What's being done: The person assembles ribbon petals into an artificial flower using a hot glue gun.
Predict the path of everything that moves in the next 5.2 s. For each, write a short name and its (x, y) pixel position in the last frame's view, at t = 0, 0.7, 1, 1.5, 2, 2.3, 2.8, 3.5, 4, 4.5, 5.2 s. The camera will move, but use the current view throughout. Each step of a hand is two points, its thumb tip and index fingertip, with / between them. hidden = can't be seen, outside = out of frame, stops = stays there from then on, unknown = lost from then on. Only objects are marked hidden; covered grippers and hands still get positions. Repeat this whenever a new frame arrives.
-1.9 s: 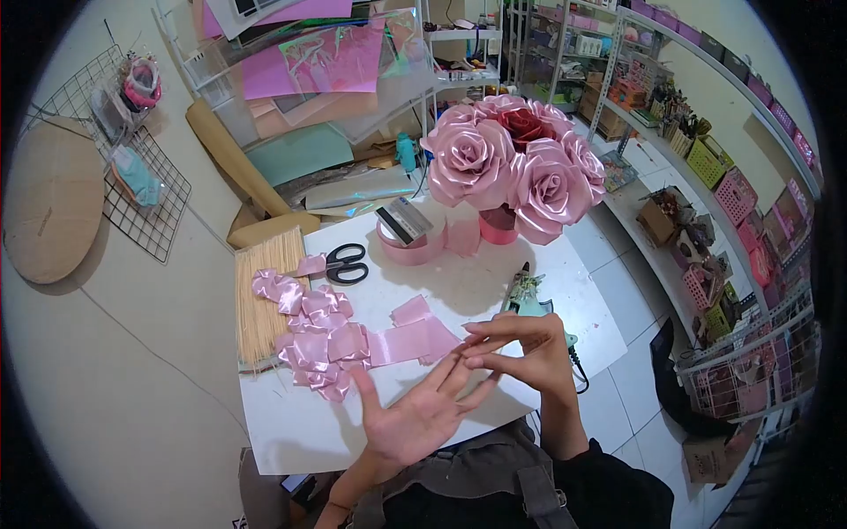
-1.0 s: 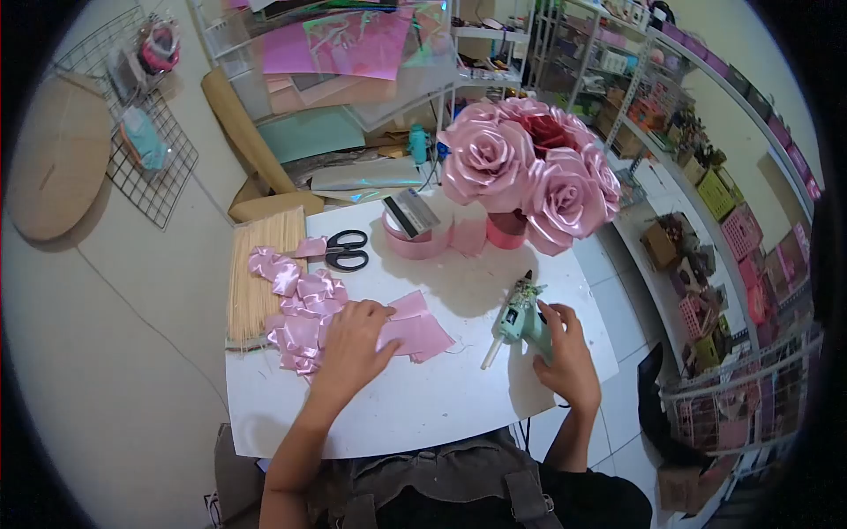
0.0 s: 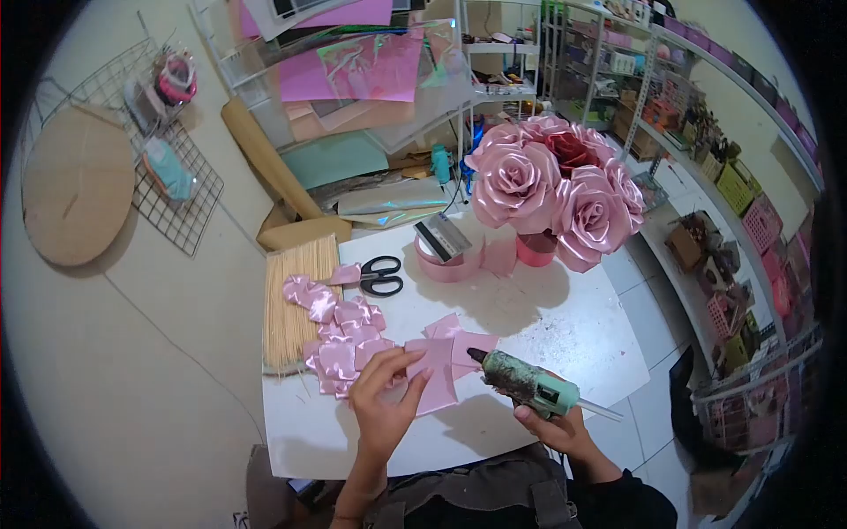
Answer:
mint green hot glue gun: (527, 382) (502, 384) (502, 383) (531, 374) (492, 403) (555, 360) (554, 346) stops
pink satin ribbon piece: (431, 374) (431, 382) (433, 383) (427, 378) (412, 364) (408, 362) (452, 389) (459, 412) stops
left hand: (422, 374)/(417, 355) (426, 392)/(420, 360) (429, 394)/(424, 363) (422, 391)/(409, 356) (414, 381)/(397, 347) (412, 381)/(382, 339) (450, 405)/(436, 355) (459, 423)/(463, 384) stops
right hand: (511, 411)/(516, 390) (482, 415)/(494, 394) (483, 414)/(496, 395) (509, 406)/(521, 391) (484, 433)/(495, 418) (549, 379)/(561, 358) (530, 370)/(520, 356) (482, 399)/(474, 389) (479, 397)/(473, 389) (481, 399)/(473, 384) (478, 397)/(471, 367)

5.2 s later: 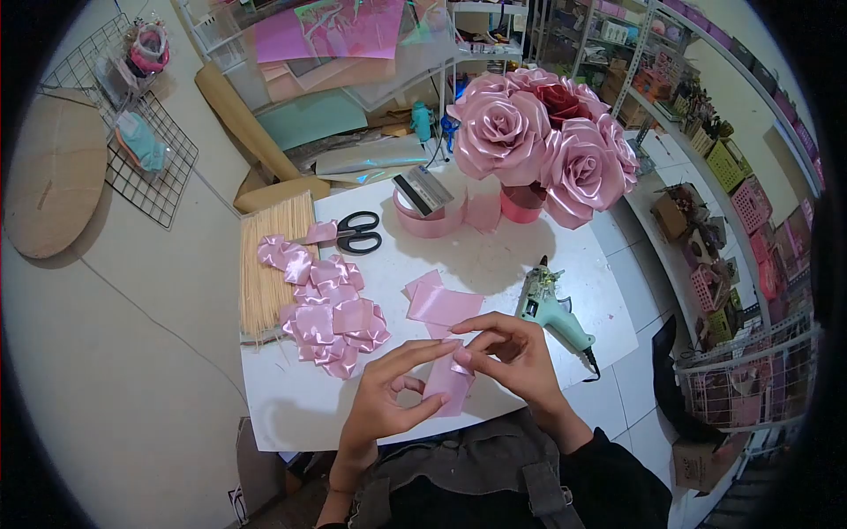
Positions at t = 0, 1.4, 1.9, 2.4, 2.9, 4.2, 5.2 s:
mint green hot glue gun: (547, 307) (547, 307) (547, 307) (547, 307) (539, 306) (497, 348) (544, 305)
pink satin ribbon piece: (449, 382) (418, 350) (419, 349) (456, 381) (431, 340) (432, 345) (423, 345)
left hand: (445, 394)/(448, 344) (410, 365)/(383, 324) (411, 362)/(381, 323) (439, 379)/(445, 338) (411, 348)/(396, 316) (415, 357)/(409, 332) (409, 359)/(386, 318)
right hand: (464, 361)/(456, 328) (437, 367)/(436, 350) (441, 365)/(437, 355) (468, 370)/(460, 350) (558, 334)/(568, 295) (476, 376)/(493, 359) (553, 327)/(564, 299)

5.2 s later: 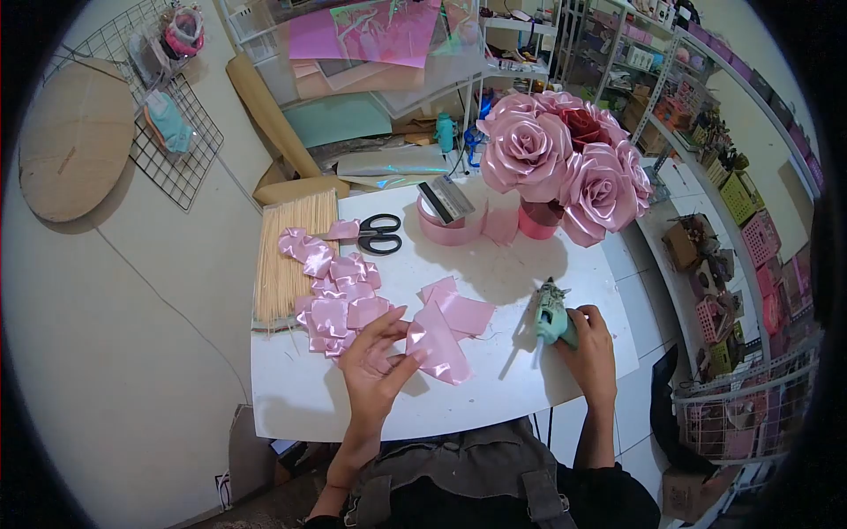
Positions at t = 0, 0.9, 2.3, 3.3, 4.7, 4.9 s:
pink satin ribbon piece: (437, 344) (461, 375) (430, 345) (460, 368) (453, 376) (447, 367)
left hand: (422, 356)/(404, 315) (448, 367)/(445, 342) (404, 340)/(385, 325) (453, 381)/(450, 347) (442, 360)/(441, 359) (429, 352)/(429, 348)
right hand: (559, 341)/(571, 314) (461, 352)/(458, 340) (444, 386)/(461, 309) (479, 357)/(476, 346) (458, 362)/(459, 341) (459, 357)/(455, 337)

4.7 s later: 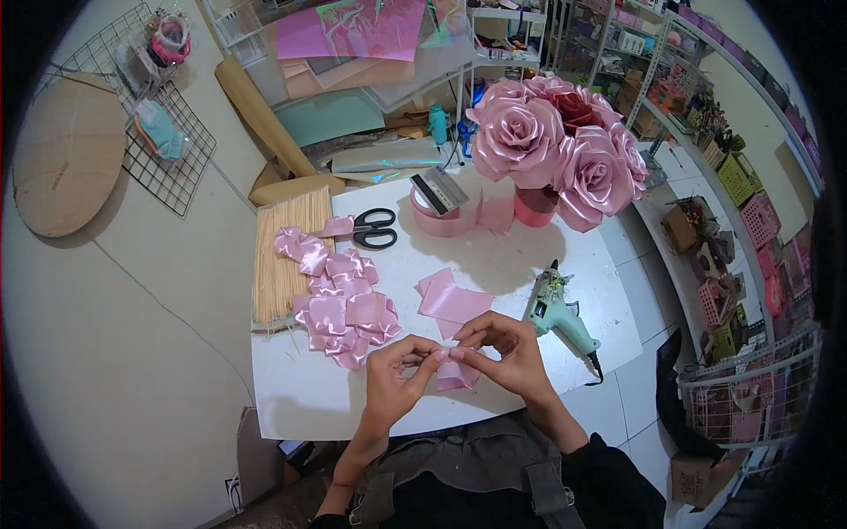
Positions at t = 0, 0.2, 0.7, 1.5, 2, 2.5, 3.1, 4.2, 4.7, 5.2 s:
mint green hot glue gun: (553, 311) (553, 311) (553, 311) (559, 314) (550, 316) (531, 346) (512, 348) (501, 369) (538, 306) (544, 304)
pink satin ribbon piece: (454, 369) (447, 360) (332, 290) hidden hidden hidden hidden hidden hidden hidden
pink satin ribbon piece: (457, 303) (457, 303) (457, 303) (448, 304) (476, 347) (430, 327) (437, 344) (422, 312) (427, 329) (472, 382)
left hand: (441, 353)/(441, 352) (428, 345)/(428, 341) (311, 296)/(320, 278) (427, 294)/(414, 275) (479, 329)/(448, 298) (421, 320)/(424, 288) (434, 336)/(438, 300) (417, 328)/(401, 279) (414, 322)/(398, 282) (469, 364)/(472, 342)
right hand: (458, 355)/(457, 333) (458, 349)/(453, 329) (521, 325)/(520, 300) (561, 339)/(568, 308) (487, 351)/(497, 335) (502, 365)/(512, 347) (489, 370)/(498, 354) (483, 394)/(498, 380) (547, 332)/(553, 301) (508, 357)/(492, 348)

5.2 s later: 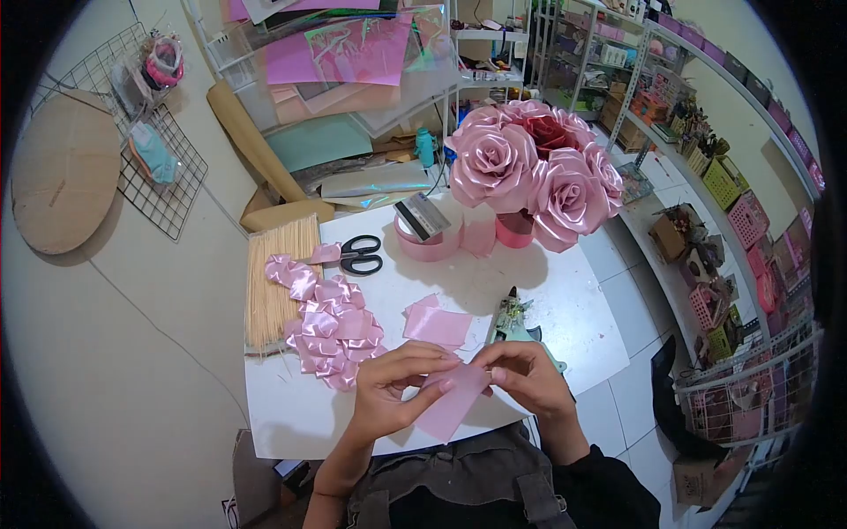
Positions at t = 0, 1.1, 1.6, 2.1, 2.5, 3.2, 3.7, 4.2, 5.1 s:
pink satin ribbon piece: (450, 399) (454, 396) (454, 383) (453, 355) (461, 357) (442, 394) (429, 394) (442, 371) (433, 372)
left hand: (450, 383)/(451, 362) (449, 392)/(457, 355) (445, 383)/(449, 344) (430, 362)/(406, 303) (451, 379)/(445, 325) (441, 379)/(449, 349) (435, 360)/(438, 341) (432, 352)/(430, 324) (426, 350)/(406, 316)
right hand: (488, 375)/(472, 367) (470, 371)/(464, 360) (465, 374)/(463, 348) (477, 355)/(503, 308) (479, 353)/(487, 317) (474, 377)/(461, 360) (463, 385)/(450, 361) (466, 371)/(482, 308) (448, 389)/(464, 309)

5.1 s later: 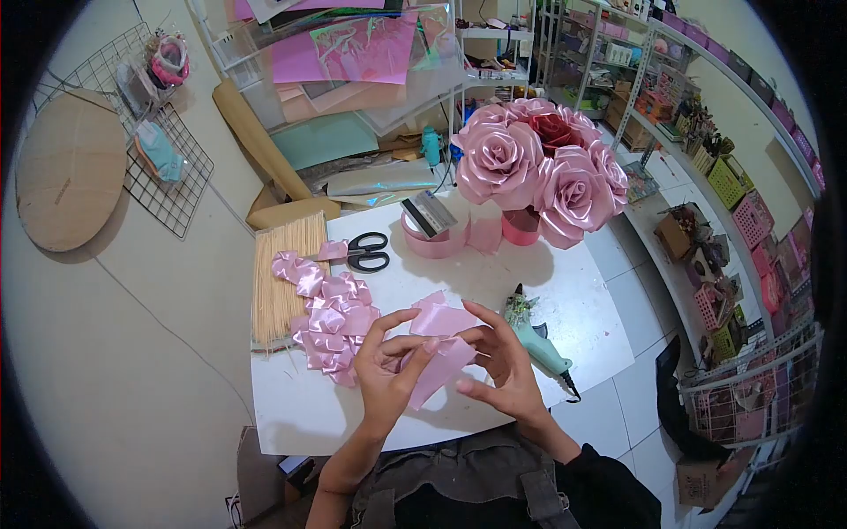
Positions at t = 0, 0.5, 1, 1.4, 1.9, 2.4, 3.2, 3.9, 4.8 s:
mint green hot glue gun: (525, 332) (525, 332) (518, 332) (520, 332) (501, 366) (486, 362) (497, 377) (521, 328) (528, 321)
pink satin ribbon piece: (439, 368) (437, 351) (443, 346) (430, 333) (433, 337) (432, 338) (424, 336) (438, 350) (457, 380)
left hand: (433, 345)/(413, 312) (417, 339)/(405, 312) (436, 347)/(422, 323) (412, 336)/(401, 316) (412, 337)/(408, 320) (415, 337)/(395, 320) (406, 333)/(379, 312) (412, 340)/(408, 321) (446, 359)/(442, 344)
right hand: (454, 384)/(470, 304) (444, 376)/(463, 308) (514, 356)/(532, 305) (532, 359)/(544, 321) (474, 394)/(485, 374) (462, 388)/(475, 371) (479, 404)/(489, 388) (524, 357)/(546, 312) (457, 360)/(452, 339)

